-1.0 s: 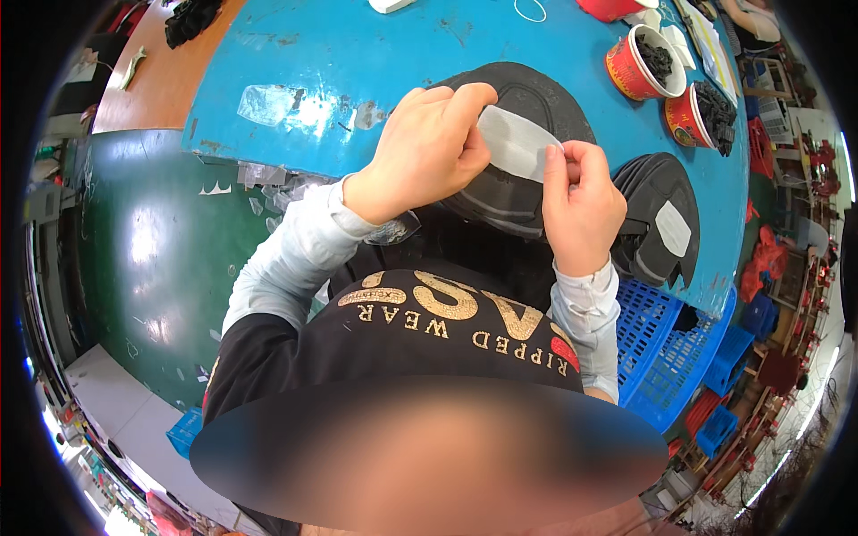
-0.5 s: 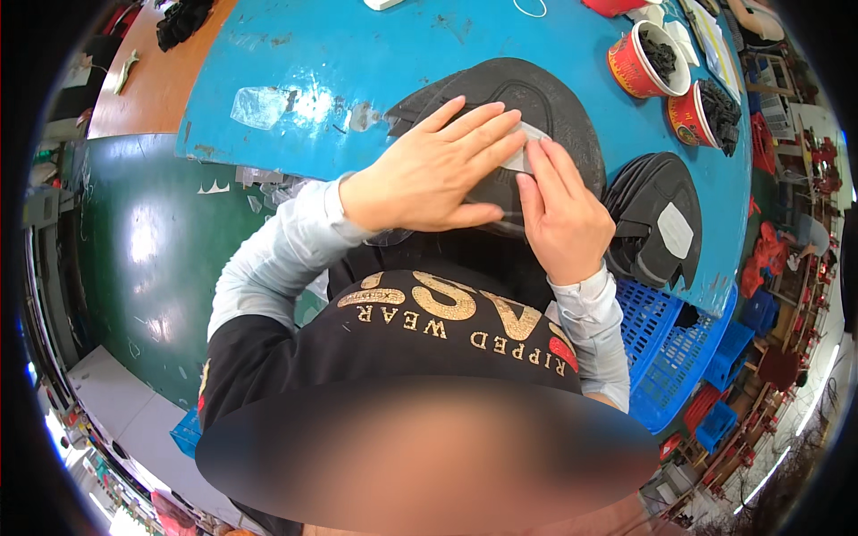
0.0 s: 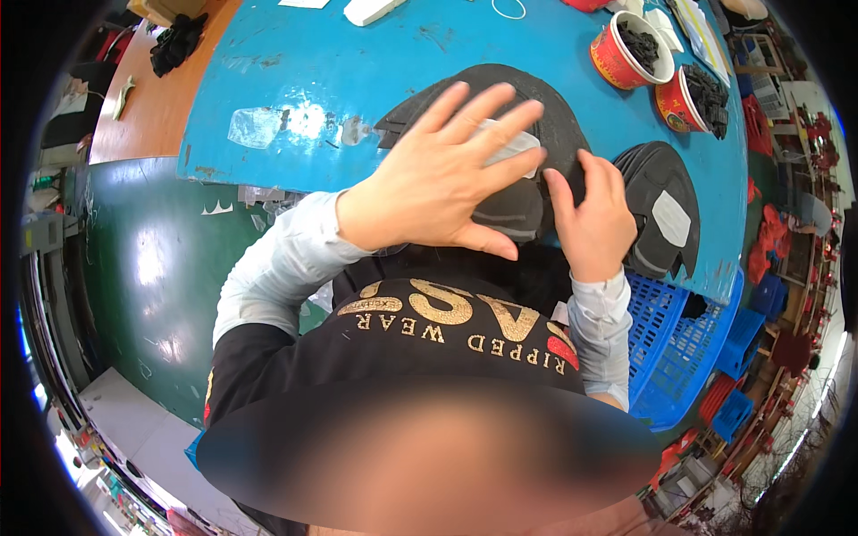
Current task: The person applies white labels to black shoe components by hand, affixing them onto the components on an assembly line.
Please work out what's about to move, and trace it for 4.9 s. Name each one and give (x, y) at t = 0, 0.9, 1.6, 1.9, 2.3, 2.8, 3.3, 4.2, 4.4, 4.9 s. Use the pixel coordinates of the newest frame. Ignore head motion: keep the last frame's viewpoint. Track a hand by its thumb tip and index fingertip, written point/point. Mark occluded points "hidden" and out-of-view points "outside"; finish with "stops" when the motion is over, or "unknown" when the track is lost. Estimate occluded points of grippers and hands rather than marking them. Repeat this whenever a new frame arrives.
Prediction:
black shoe component: (509, 145) (657, 216) stops
white label: hidden (655, 258) (492, 158) (536, 166) (524, 158) (532, 166) (518, 180) (542, 157) (508, 144) (524, 148)
clear backing film: hidden hidden hidden hidden hidden hidden (505, 169) (391, 163) hidden hidden
left hand: (509, 246)/(540, 154) (572, 280)/(604, 194) (471, 159)/(473, 161) (504, 212)/(494, 147) (501, 173)/(509, 165) (519, 180)/(521, 176) (501, 158)/(509, 164) (381, 103)/(390, 89) (436, 120)/(465, 104) (494, 155)/(492, 157)
right hand: (561, 173)/(586, 154) (719, 218)/(702, 192) (561, 168)/(569, 147) (560, 175)/(601, 162) (523, 174)/(555, 168) (539, 178)/(570, 176) (538, 191)/(569, 185) (588, 146)/(595, 140) (575, 142)/(584, 134) (562, 162)/(570, 137)

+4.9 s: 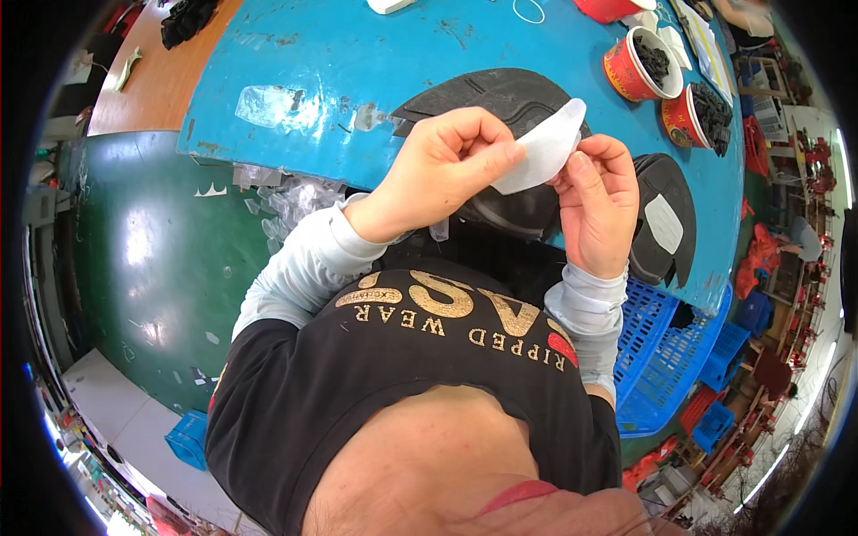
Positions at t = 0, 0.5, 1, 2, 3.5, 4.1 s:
white label: (542, 147) (544, 179) (554, 187) (548, 183) (513, 200) (505, 218)
left hand: (512, 152)/(509, 153) (540, 179)/(542, 168) (526, 216)/(508, 210) (521, 175)/(529, 190) (532, 181)/(537, 196) (518, 216)/(518, 199)
right hand: (577, 164)/(585, 141) (581, 187)/(586, 158) (589, 160)/(589, 154) (594, 187)/(595, 179) (548, 196)/(553, 180) (537, 198)/(544, 193)

